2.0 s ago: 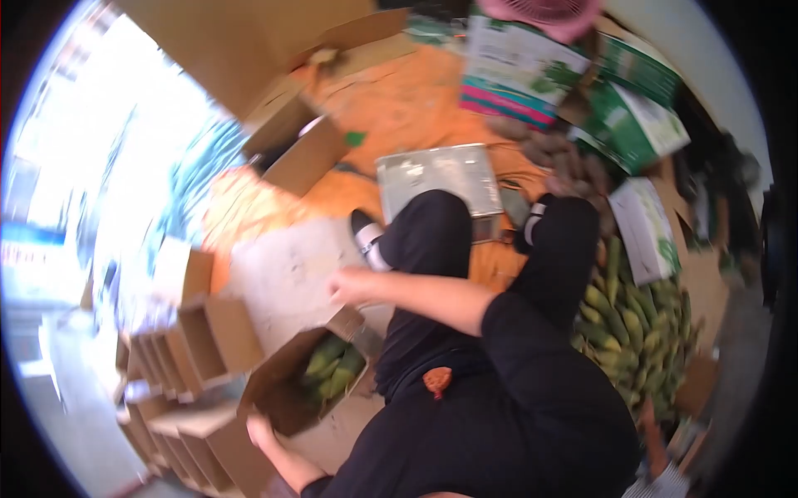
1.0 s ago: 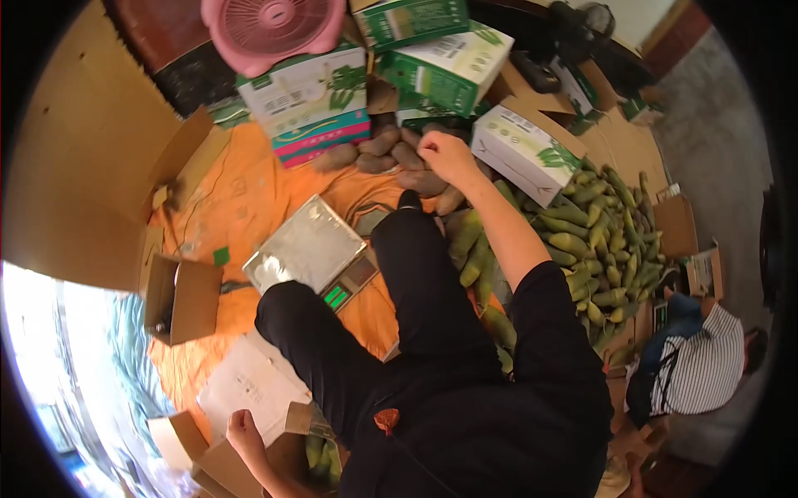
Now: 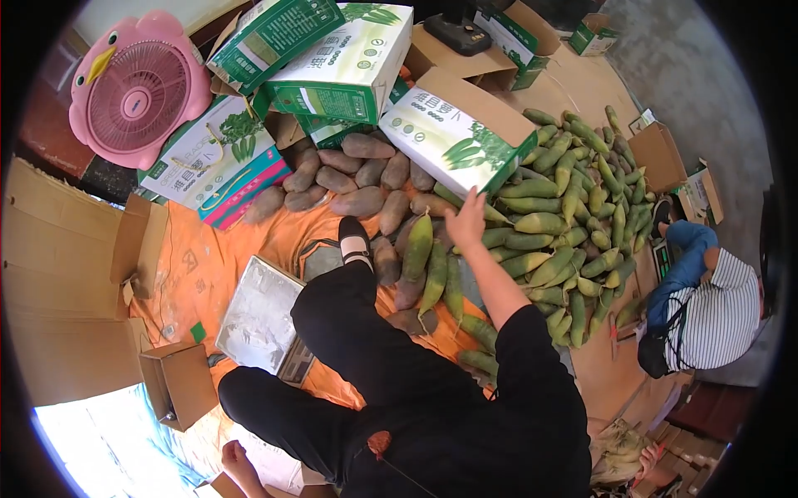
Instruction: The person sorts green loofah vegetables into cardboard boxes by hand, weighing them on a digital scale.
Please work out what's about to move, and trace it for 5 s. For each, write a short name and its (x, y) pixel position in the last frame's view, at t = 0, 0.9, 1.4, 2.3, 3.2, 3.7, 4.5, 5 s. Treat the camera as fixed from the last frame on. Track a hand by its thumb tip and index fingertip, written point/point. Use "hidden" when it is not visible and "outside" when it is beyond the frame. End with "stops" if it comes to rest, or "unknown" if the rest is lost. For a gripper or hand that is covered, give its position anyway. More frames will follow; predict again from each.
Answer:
green and white carton with rope handles: (458, 134) (457, 155) (438, 178) (277, 101) (240, 336) (237, 331) (242, 328) (238, 340)
green loofah: (418, 247) (418, 247) (418, 247) (418, 247) (405, 252) (398, 256) (376, 226) (209, 328)
left hand: (235, 444)/(237, 443) (225, 445)/(226, 442) (218, 446)/(219, 442) (196, 452)/(189, 447) (250, 397)/(245, 391) (254, 383)/(249, 380) stops
right hand: (448, 211)/(477, 188) (509, 177)/(519, 177) (477, 193)/(475, 188) (320, 326)/(309, 305) (249, 305)/(245, 295) (406, 259)/(413, 240) (385, 257)/(386, 225) (232, 314)/(218, 304)

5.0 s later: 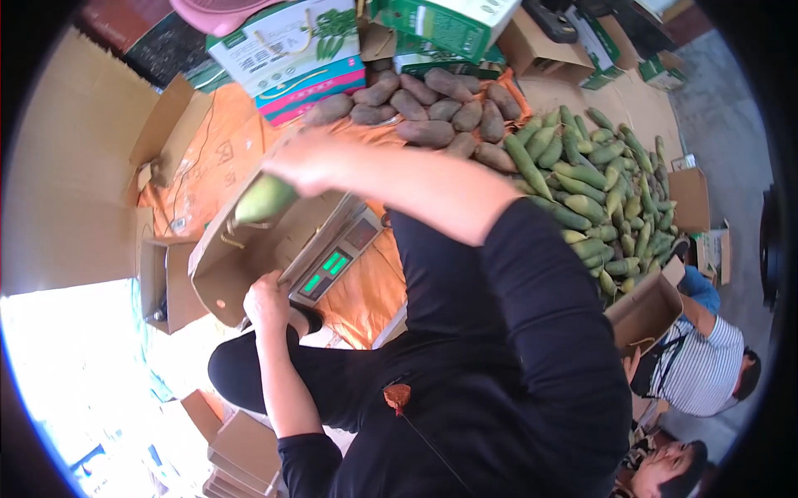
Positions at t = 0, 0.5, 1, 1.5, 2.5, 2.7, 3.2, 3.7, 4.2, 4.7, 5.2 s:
green and white carton with rope handles: (268, 237) (268, 229) (280, 222) (278, 222) (267, 245) (277, 224) (279, 226) (277, 223) (273, 223) (269, 232) (275, 220)
green loofah: (264, 199) (302, 203) (330, 206) stops
green loofah: hidden hidden (452, 221) (450, 222) (273, 189) (260, 253) (282, 250) (304, 247) stops
green loofah: (491, 228) (491, 228) (491, 228) (491, 228) (491, 228) (491, 228) (491, 228) (486, 216) (485, 204) (328, 151) (244, 258)
right hand: (301, 187)/(284, 175) (284, 201)/(274, 192) (477, 195)/(482, 193) (466, 220)/(462, 207) (316, 180)/(307, 154) (270, 234)/(268, 225) (420, 146)/(421, 143) (470, 228)/(475, 238) (479, 223)/(483, 223) (384, 160)/(369, 120) (260, 239)/(260, 233)

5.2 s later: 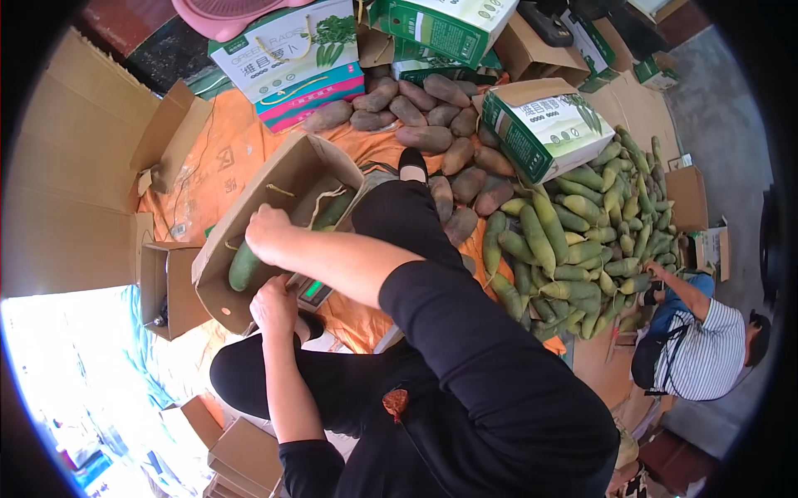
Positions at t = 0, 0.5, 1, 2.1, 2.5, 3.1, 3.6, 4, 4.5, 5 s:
green loofah: (246, 263) (285, 248) (285, 248) (285, 248) (285, 248) (285, 248) (285, 248) (285, 248) (285, 248) hidden
green loofah: (550, 224) (550, 224) (548, 218) (406, 143) (349, 174) (300, 204) stops
green loofah: hidden hidden hidden hidden hidden (510, 249) (505, 239) (506, 242) (458, 145) (295, 220)
right hand: (262, 242)/(262, 237) (367, 158)/(362, 142) (534, 255)/(553, 243) (445, 163)/(435, 157) (292, 195)/(296, 186) (438, 156)/(437, 147) (507, 241)/(508, 224) (510, 254)/(508, 233) (456, 171)/(457, 113) (242, 262)/(237, 251)

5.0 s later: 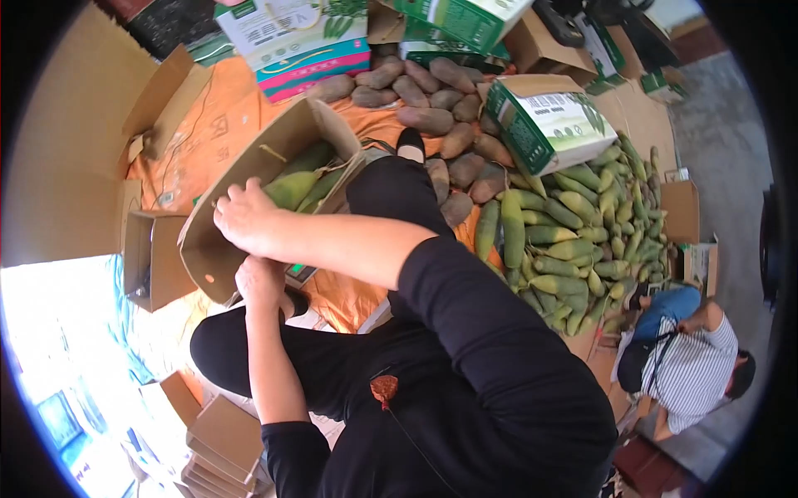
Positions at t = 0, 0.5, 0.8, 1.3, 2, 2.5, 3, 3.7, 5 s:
green loofah: (288, 190) (272, 225) stops
green loofah: (486, 229) (486, 229) (486, 229) (487, 228) (483, 222) (431, 96) (253, 191) (307, 193) (307, 193)
left hand: (280, 253)/(271, 260) (279, 259)/(276, 249) (281, 258)/(275, 249) (285, 261)/(267, 239) (277, 268)/(263, 254) (273, 271)/(264, 255) (276, 269)/(267, 256) (281, 269)/(271, 252) (281, 264)/(269, 250)
right hand: (230, 229)/(226, 217) (444, 136)/(443, 123) (493, 219)/(494, 217) (481, 239)/(495, 233) (477, 237)/(480, 235) (441, 146)/(435, 104) (281, 196)/(247, 170) (457, 181)/(455, 169) (494, 297)/(512, 283)

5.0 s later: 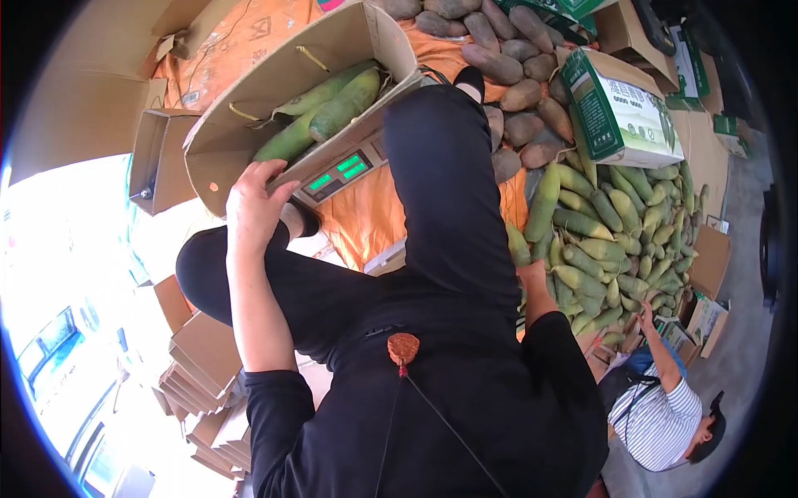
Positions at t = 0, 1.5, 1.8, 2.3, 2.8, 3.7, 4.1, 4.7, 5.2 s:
green and white carton with rope handles: (299, 110) (299, 110) (299, 110) (299, 110) (299, 110) (305, 106) (300, 101) (188, 181) (257, 347)
green loofah: (516, 247) (290, 121) (288, 105) stops
left hand: (293, 183)/(282, 165) (268, 194)/(266, 184) (275, 190)/(270, 176) (274, 179)/(268, 167) (256, 174)/(250, 158) (203, 181)/(211, 171) (191, 174)/(196, 179) (144, 285)/(142, 273) (238, 397)/(237, 395)
right hand: (514, 271)/(535, 263) (294, 101)/(277, 67) (346, 57)/(341, 24) (393, 45)/(392, 30) (397, 36)/(400, 21) (372, 41)/(379, 26) (384, 30)/(377, 25) (180, 126)/(186, 91) (253, 320)/(250, 289)

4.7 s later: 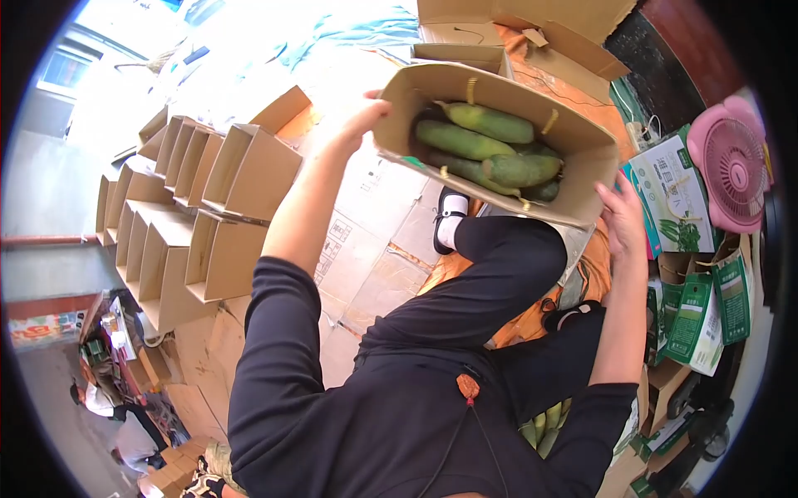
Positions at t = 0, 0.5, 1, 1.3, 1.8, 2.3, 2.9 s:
green and white carton with rope handles: (495, 143) (314, 242) (309, 292) (323, 282) (323, 282) (323, 282) hidden
left hand: (389, 111)/(396, 102) (241, 238)/(243, 237) (244, 262)/(244, 253) (240, 232)/(238, 223) (511, 189)/(518, 179) (607, 261)/(617, 261) (600, 255)/(609, 255)
right hand: (599, 186)/(604, 168) (378, 246)/(393, 225) (415, 209)/(415, 193) (633, 262)/(639, 248) (626, 398)/(631, 399) (643, 373)/(648, 368) (619, 378)/(619, 377)

